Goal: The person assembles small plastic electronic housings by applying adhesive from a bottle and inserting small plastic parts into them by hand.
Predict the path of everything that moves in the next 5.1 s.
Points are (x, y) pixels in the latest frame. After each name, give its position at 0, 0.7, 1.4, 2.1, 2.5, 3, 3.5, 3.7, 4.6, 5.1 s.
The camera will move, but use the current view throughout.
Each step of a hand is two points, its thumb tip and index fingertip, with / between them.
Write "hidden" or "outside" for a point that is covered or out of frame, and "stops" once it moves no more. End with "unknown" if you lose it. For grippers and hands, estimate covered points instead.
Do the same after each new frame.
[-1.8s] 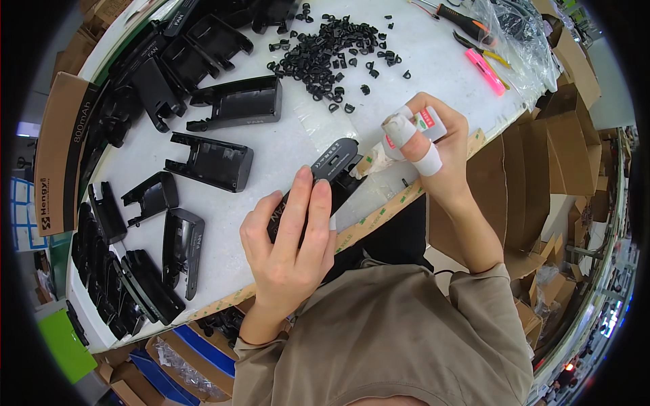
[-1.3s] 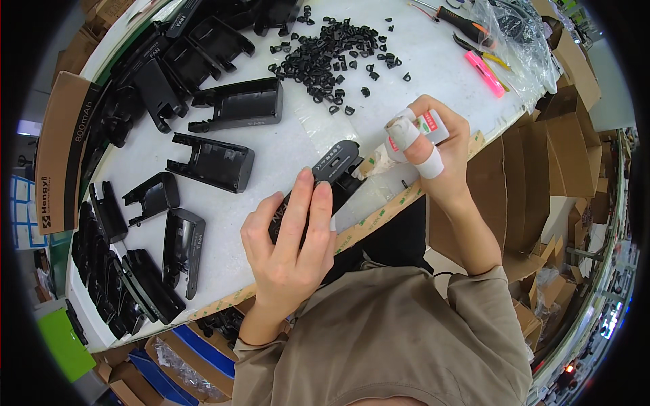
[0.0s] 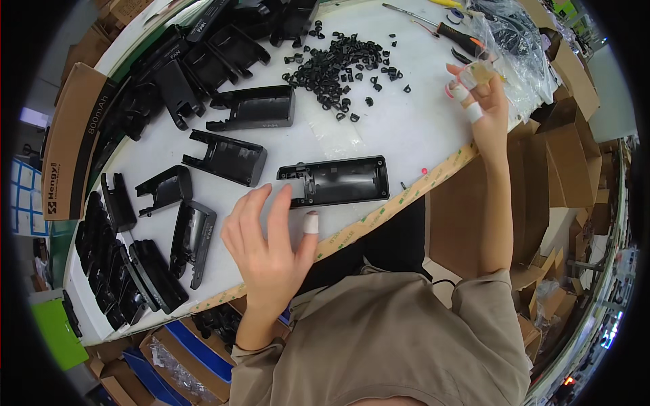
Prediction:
small white glue bottle with red label: (465, 80) (461, 80) (461, 80) (461, 80) (461, 80) (461, 80) (461, 80) (463, 83) (390, 195) (375, 199)
black plastic fan housing: (335, 182) (339, 182) (352, 178) (349, 173) (354, 172) (360, 177) (356, 177) (355, 176) (359, 181) (359, 181)
small black plastic clip: (369, 101) (369, 101) (360, 107) (322, 207) hidden hidden hidden hidden hidden hidden
left hand: (308, 218)/(290, 192) (298, 226)/(293, 208) (323, 236)/(321, 217) (316, 227)/(319, 216) (318, 227)/(321, 220) (321, 224)/(322, 222) (319, 222)/(318, 226) (318, 222)/(319, 224) (319, 227)/(323, 232) (321, 227)/(322, 234)
right hand: (457, 87)/(465, 66) (464, 111)/(478, 97) (382, 113)/(378, 106) (355, 200)/(348, 188) (361, 219)/(346, 205) (371, 230)/(366, 215) (491, 105)/(510, 88) (457, 91)/(482, 72) (412, 179)/(415, 169) (386, 190)/(401, 171)

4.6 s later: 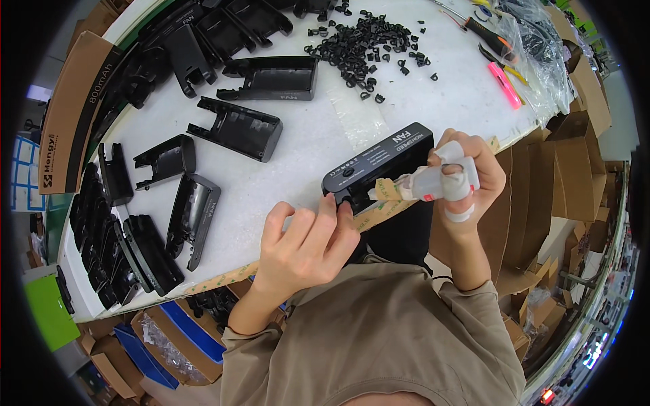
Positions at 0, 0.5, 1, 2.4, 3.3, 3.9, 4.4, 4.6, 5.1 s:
small white glue bottle with red label: (427, 184) (414, 186) (509, 134) (492, 84) stops
black plastic fan housing: (378, 165) (378, 166) (376, 163) (340, 171) (272, 213) (211, 200) (178, 203) stops
black plastic fan housing: (193, 217) (193, 217) (193, 217) (193, 217) (193, 212) (266, 295) (310, 265) (312, 215) (317, 191)
left hand: (332, 210)/(336, 216) (334, 211)/(334, 218) (331, 208)/(334, 207) (352, 213)/(367, 183) (222, 246)/(197, 225) (296, 320)/(287, 317) (312, 295)/(316, 284) (316, 252)/(319, 235) (296, 230)/(285, 209)
right hand: (440, 169)/(440, 160) (412, 178)/(426, 160) (535, 135)/(507, 124) (484, 98)/(517, 69) (373, 194)/(367, 156) (279, 221)/(236, 214) (312, 157)/(263, 141) (388, 105)/(375, 84) (390, 98)/(383, 88)

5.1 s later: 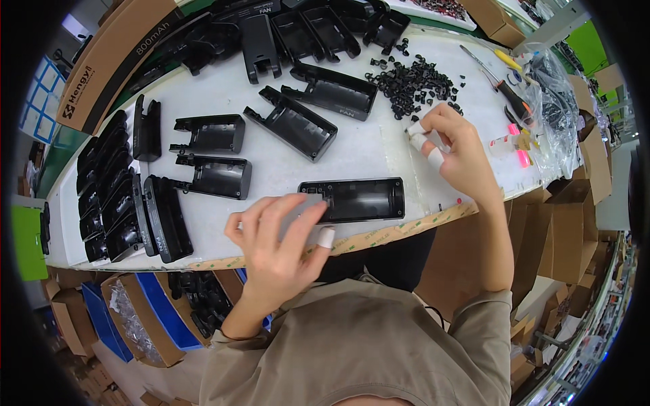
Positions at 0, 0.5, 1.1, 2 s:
black plastic fan housing: (351, 200) (359, 197) (367, 178) (373, 177)
left hand: (320, 232)/(320, 209) (314, 234)/(313, 222) (332, 222)/(335, 209) (333, 220)/(336, 213)
right hand: (427, 137)/(423, 128) (430, 139)/(429, 131) (413, 179)/(414, 158) (521, 167)/(530, 153)

